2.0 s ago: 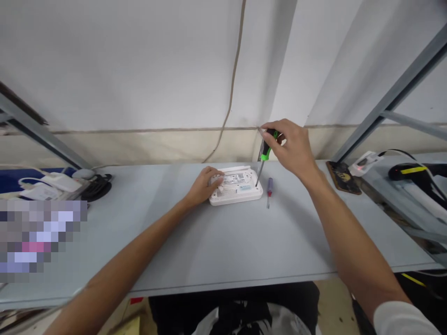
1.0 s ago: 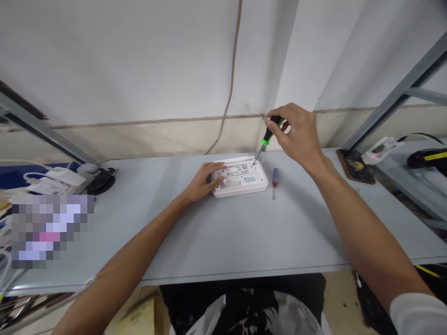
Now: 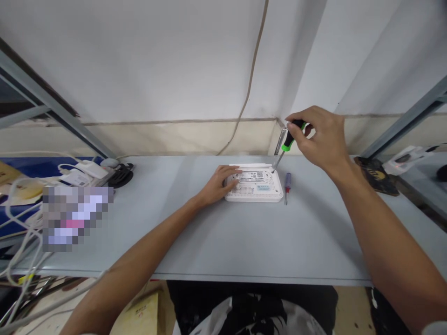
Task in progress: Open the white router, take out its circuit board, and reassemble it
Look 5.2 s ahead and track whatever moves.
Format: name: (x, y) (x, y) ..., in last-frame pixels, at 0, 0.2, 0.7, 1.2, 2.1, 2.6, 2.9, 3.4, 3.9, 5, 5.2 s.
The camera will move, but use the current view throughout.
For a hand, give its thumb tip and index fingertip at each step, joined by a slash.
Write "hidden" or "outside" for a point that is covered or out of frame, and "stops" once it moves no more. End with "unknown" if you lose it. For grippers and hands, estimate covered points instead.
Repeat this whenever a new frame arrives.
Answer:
green and black screwdriver: (287, 146) (286, 144) (277, 151) (273, 151) (275, 154) (274, 153) (281, 152) stops
right hand: (290, 123)/(283, 123) (286, 126)/(280, 123) (267, 138)/(271, 131) (273, 139)/(268, 126) (273, 142)/(267, 132) (270, 135)/(269, 131) (283, 137)/(276, 134) (270, 138)/(271, 128) (275, 139)/(268, 129) (277, 138)/(269, 127) (285, 138)/(274, 118)

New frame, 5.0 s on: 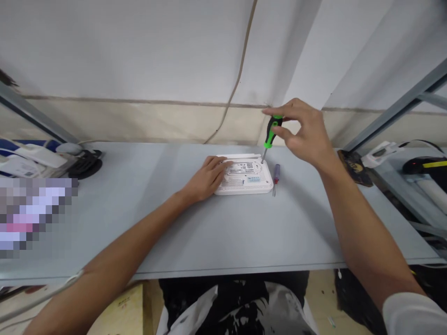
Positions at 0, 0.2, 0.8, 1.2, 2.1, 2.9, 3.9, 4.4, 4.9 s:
right hand: (269, 128)/(261, 115) (277, 129)/(267, 106) (294, 122)/(300, 96) (272, 136)/(274, 104) (287, 121)/(297, 93) (289, 131)/(280, 105) (280, 117)/(272, 119) (314, 109)/(309, 98) (271, 135)/(261, 125)

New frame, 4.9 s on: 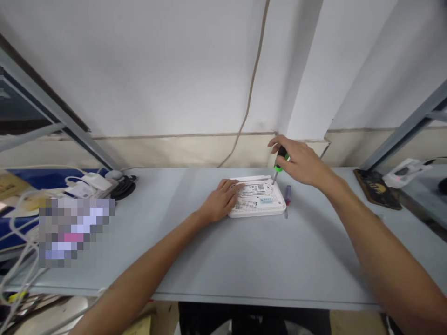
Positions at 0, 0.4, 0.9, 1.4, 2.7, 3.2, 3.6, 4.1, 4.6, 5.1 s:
green and black screwdriver: (279, 165) (288, 166) (293, 163) (290, 166) (286, 164) (282, 164) (281, 164) (283, 163) (290, 151) (274, 160)
white router: (256, 197) (262, 199) stops
left hand: (238, 194)/(246, 185) (244, 196)/(250, 187) (247, 191)/(252, 183) (246, 191)/(251, 182) (243, 193)/(250, 185) (241, 195)/(248, 186) (241, 195)/(248, 186) (242, 197)/(248, 187) (245, 197)/(248, 190) (247, 196)/(248, 199)
right hand: (280, 158)/(271, 149) (293, 164)/(280, 150) (286, 153)/(283, 140) (284, 152)/(280, 141) (284, 162)/(275, 153) (274, 161)/(276, 152) (277, 168)/(268, 158) (275, 171)/(269, 174) (275, 163)/(266, 166) (264, 168)/(255, 171)

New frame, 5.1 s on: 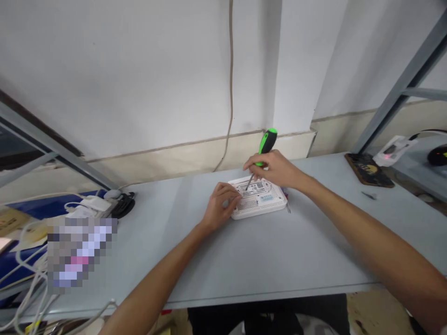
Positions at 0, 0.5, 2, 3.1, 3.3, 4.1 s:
green and black screwdriver: (262, 158) (274, 155) (277, 166) (270, 166) (268, 167) (228, 185)
left hand: (241, 197)/(243, 199) (238, 198)/(244, 188) (240, 197)/(246, 186) (239, 198)/(246, 187) (239, 200)/(245, 188) (244, 200)/(243, 200)
right hand: (253, 168)/(245, 172) (272, 164)/(260, 167) (271, 149)/(262, 144) (269, 149)/(261, 138) (271, 146)/(265, 136) (258, 155)/(260, 148)

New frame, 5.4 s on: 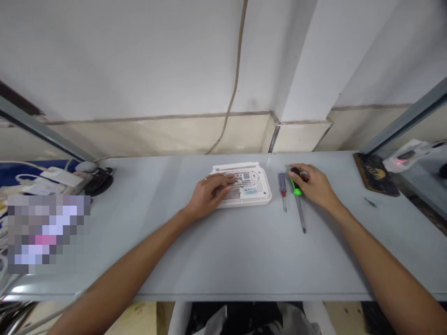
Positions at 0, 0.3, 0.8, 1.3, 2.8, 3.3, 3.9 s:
tiny metal screw: hidden hidden hidden (264, 207) (270, 168) (278, 171) (276, 166)
left hand: (231, 187)/(236, 183) (230, 189)/(236, 181) (232, 186)/(236, 188) (271, 217)/(268, 215) (220, 189)/(227, 183) stops
right hand: (290, 171)/(289, 167) (286, 175)/(287, 167) (299, 169)/(297, 163) (265, 215)/(264, 215) (279, 169)/(276, 176) (286, 170)/(284, 174) (281, 165)/(281, 169)

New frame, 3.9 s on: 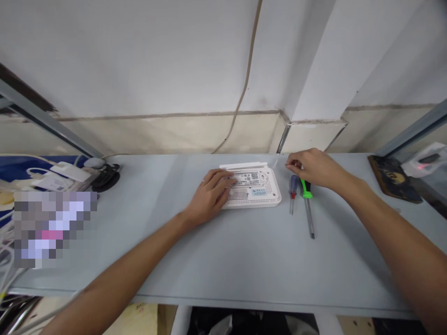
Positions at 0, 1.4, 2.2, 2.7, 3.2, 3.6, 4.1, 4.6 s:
green and black screwdriver: (307, 199) (312, 200) hidden (199, 179) (215, 182) (209, 184) (207, 182) (215, 175)
left hand: (229, 188)/(238, 180) (230, 186)/(233, 173) (234, 207)/(234, 171) unknown
right hand: (292, 165)/(292, 169) (302, 173)/(303, 172) (242, 167)/(249, 131) (194, 162)/(194, 158) (199, 166)/(177, 174) (287, 104)/(279, 103) (276, 177)/(272, 174) (283, 172)/(279, 170)

